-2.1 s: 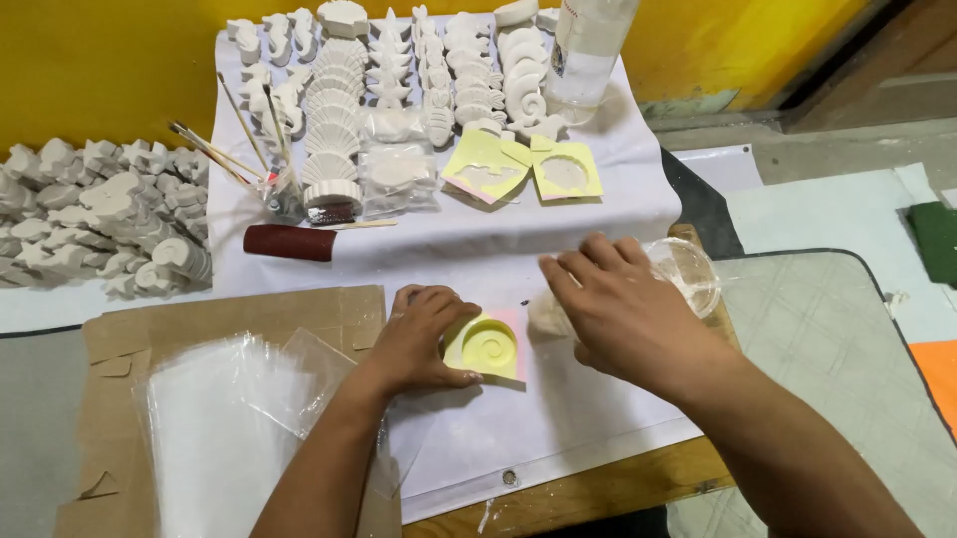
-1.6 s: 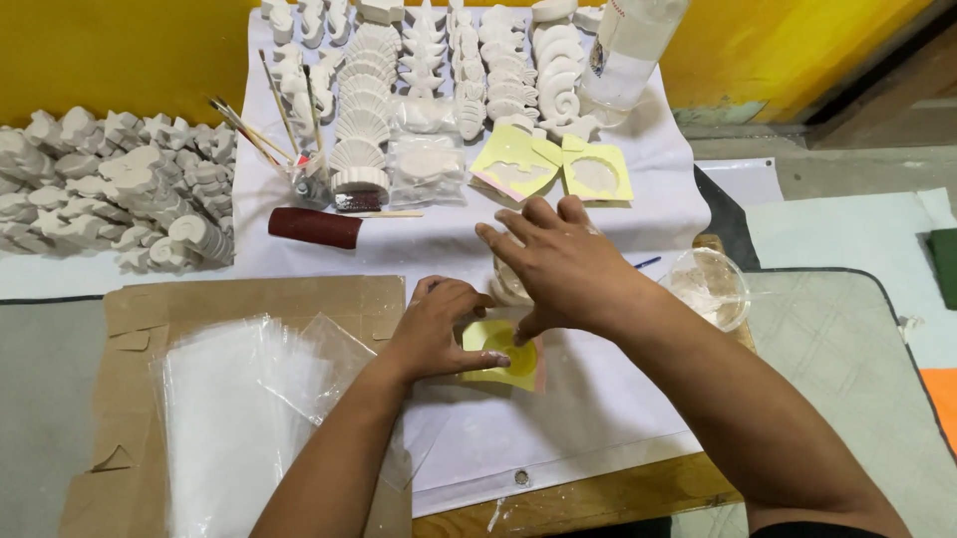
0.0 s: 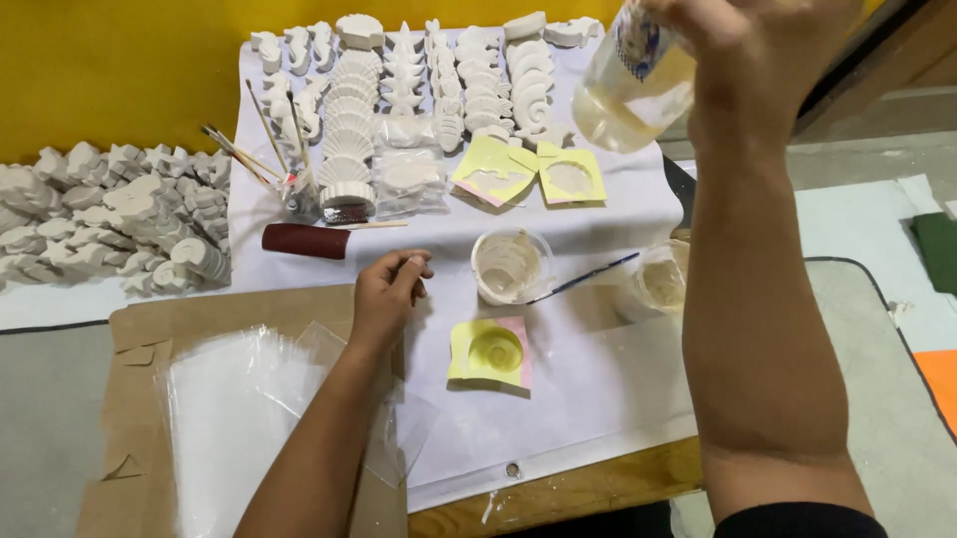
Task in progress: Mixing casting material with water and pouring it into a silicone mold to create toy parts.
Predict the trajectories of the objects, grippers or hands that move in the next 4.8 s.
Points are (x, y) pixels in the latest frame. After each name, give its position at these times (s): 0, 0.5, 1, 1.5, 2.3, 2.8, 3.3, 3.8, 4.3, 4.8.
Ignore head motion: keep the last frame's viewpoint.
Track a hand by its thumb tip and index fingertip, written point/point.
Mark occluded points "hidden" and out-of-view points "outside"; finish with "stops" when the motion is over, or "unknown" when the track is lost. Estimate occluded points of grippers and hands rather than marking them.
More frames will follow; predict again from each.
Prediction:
clear plastic water bottle: (636, 75) (622, 329) (636, 369) (634, 312) (632, 326) (632, 321) (638, 313) stops
white bottle cap: hidden (636, 215) hidden hidden (480, 206) (479, 236) stops
left hand: (421, 256)/(432, 254) (632, 295)/(644, 178) (708, 258)/(614, 247) (652, 233)/(608, 204) (463, 189)/(512, 198) (459, 225)/(505, 231) (463, 227)/(499, 237) stops
right hand: (662, 11)/outside (621, 384)/(603, 233) (617, 399)/(616, 322) (594, 358)/(641, 218) (618, 369)/(611, 247) (619, 362)/(596, 246) (617, 353)/(598, 237) (618, 348)/(600, 231) stops

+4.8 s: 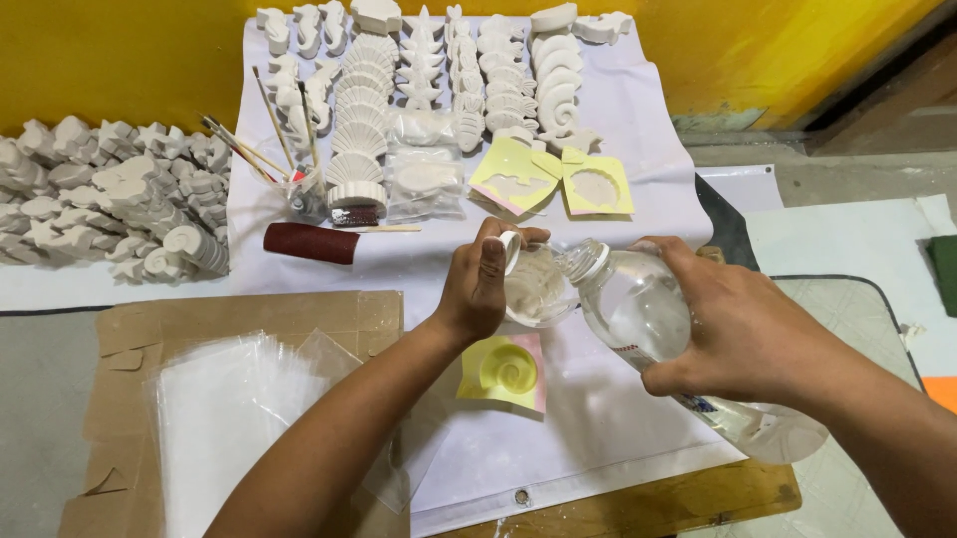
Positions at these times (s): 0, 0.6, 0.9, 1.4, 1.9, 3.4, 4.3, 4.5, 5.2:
clear plastic water bottle: (691, 348) (668, 331) (655, 324) (697, 314) (709, 302) (756, 96) (649, 42) (650, 45) (652, 49)
white bottle cap: (508, 250) (512, 248) (543, 201) (634, 194) (782, 184) hidden outside hidden hidden
left hand: (493, 240)/(523, 249) (497, 233)/(537, 239) (547, 211)/(541, 227) (773, 187)/(649, 210) (815, 228)/(791, 164) (514, 220)/(499, 126) (525, 349)/(473, 253) stops
right hand: (653, 383)/(636, 248) (650, 374)/(642, 240) (621, 376)/(666, 238) (604, 320)/(771, 220) (629, 320)/(784, 197) (698, 84)/outside (614, 20)/outside (611, 22)/outside (629, 11)/outside

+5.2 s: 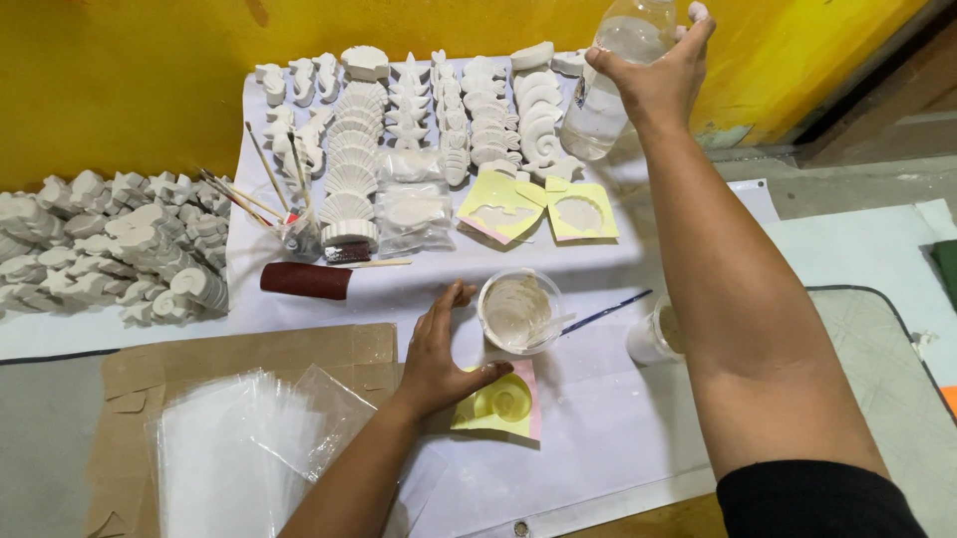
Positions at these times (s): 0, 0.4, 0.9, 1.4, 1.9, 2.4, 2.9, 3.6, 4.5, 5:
plaster-coated plastic mixing cup: (519, 312) (519, 312) (514, 315) (508, 314) (448, 305) (455, 316) (457, 317) (458, 316) (477, 328) (476, 332)
clear plastic cup of white powder: (655, 332) (655, 332) (655, 332) (655, 332) (631, 315) (548, 303) stops
clear plastic powder spoon: hidden hidden hidden (736, 332) (677, 309) (588, 293) (577, 317) (566, 323) (578, 300) (574, 299)
clear plastic stirring spoon: (549, 327) (549, 327) (542, 327) (541, 322) (482, 304) (488, 313) (490, 313) (491, 312) (510, 320) (509, 323)
left hand: (508, 370)/(457, 283) (506, 370)/(456, 285) (521, 373)/(479, 279) (532, 363)/(509, 304) (483, 341)/(442, 296) (485, 348)/(435, 292) (485, 345)/(445, 292) (484, 346)/(449, 299) (494, 356)/(459, 310) (487, 350)/(459, 305)
right hand: (592, 49)/(690, 8) (655, 55)/(694, 43) (776, 353)/(834, 350) (717, 319)/(740, 306) (656, 296)/(646, 291) (574, 284)/(595, 259) (586, 315)/(580, 310) (570, 321)/(564, 318) (596, 281)/(587, 297) (605, 278)/(596, 284)

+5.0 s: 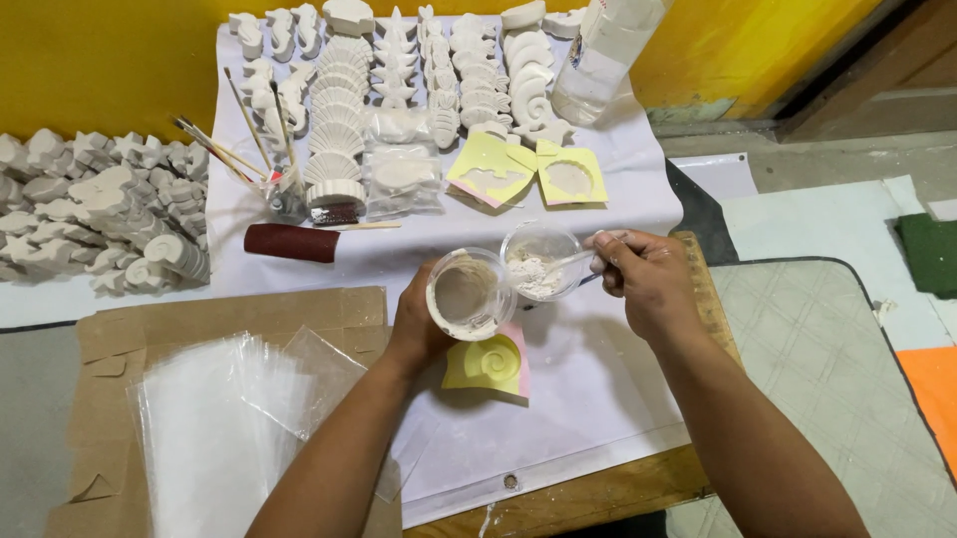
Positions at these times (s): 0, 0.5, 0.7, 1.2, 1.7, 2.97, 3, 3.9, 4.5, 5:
plaster-coated plastic mixing cup: (470, 294) (454, 281) (455, 277) (448, 270) (451, 272) (460, 284) (462, 284) (460, 292) stops
clear plastic cup of white powder: (540, 263) (540, 263) (540, 263) (540, 263) (540, 263) (540, 263) (540, 263) (540, 263) (538, 266) (602, 251)
clear plastic powder spoon: (568, 260) (576, 256) (575, 256) (579, 256) (580, 258) (552, 254) (545, 256) (604, 241) (579, 254) (648, 252)
clear plastic stirring spoon: (502, 285) hidden hidden hidden hidden hidden hidden (490, 265) (477, 256) (482, 262)
left hand: (482, 311)/(454, 267) (483, 317)/(445, 269) (484, 317)/(444, 271) (487, 314)/(435, 265) stops
right hand: (599, 239)/(590, 245) (626, 234)/(622, 246) (628, 233)/(624, 245) (631, 233)/(625, 242) (631, 233)/(623, 241) (619, 225)/(607, 234) (608, 227)/(595, 236) (681, 228)/(661, 237) (516, 302)/(586, 207) (575, 280)/(637, 214)

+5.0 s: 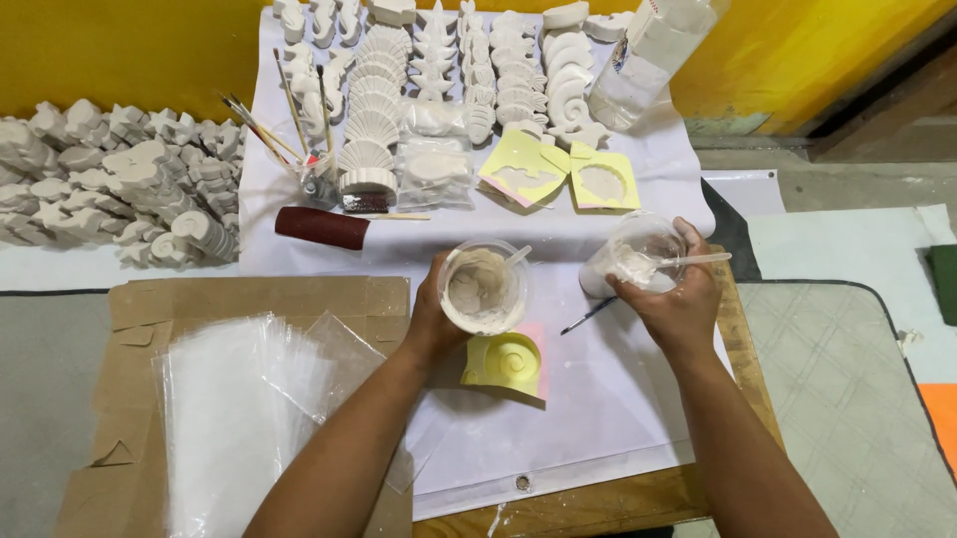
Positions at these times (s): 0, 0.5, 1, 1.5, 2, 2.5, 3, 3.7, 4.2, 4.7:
clear plastic cup of white powder: (637, 257) (627, 295) (648, 264) (679, 262) stops
clear plastic powder spoon: (685, 262) (667, 291) (686, 262) (717, 265) stops
clear plastic stirring spoon: (513, 260) (512, 253) (511, 252) (510, 249) (507, 248) (504, 293) (486, 316) (504, 303) (490, 314) (498, 303)
right hand: (606, 284)/(676, 222) (590, 285)/(690, 251) (625, 254)/(724, 240) (649, 255)/(724, 249) (655, 298)/(761, 282) (506, 287)/(505, 281) (498, 322)/(503, 324) (507, 304)/(506, 297) (502, 308)/(508, 315) (509, 301)/(519, 308)

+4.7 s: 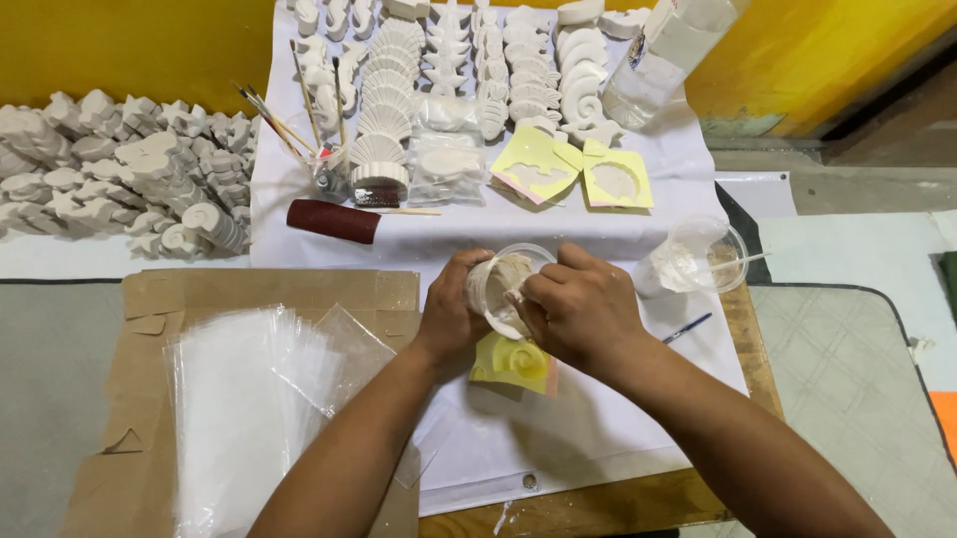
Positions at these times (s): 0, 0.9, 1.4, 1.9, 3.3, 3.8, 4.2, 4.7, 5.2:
clear plastic stirring spoon: (513, 296) (511, 293) (519, 285) (511, 314) (512, 277) (509, 304) (519, 285) (524, 274) (525, 275)
left hand: (515, 308)/(488, 259) (509, 310)/(485, 258) (510, 310)/(485, 263) (509, 306)/(485, 260) (496, 284)/(473, 252) (500, 288)/(477, 250) (508, 292)/(477, 251) stops
right hand: (524, 295)/(534, 302) (524, 283)/(526, 289) (523, 287)/(534, 294) (521, 302)/(530, 306) (516, 283)/(521, 283) (514, 293)/(525, 298) (520, 290)/(533, 295) (525, 279)/(532, 283) (524, 275)/(535, 287)

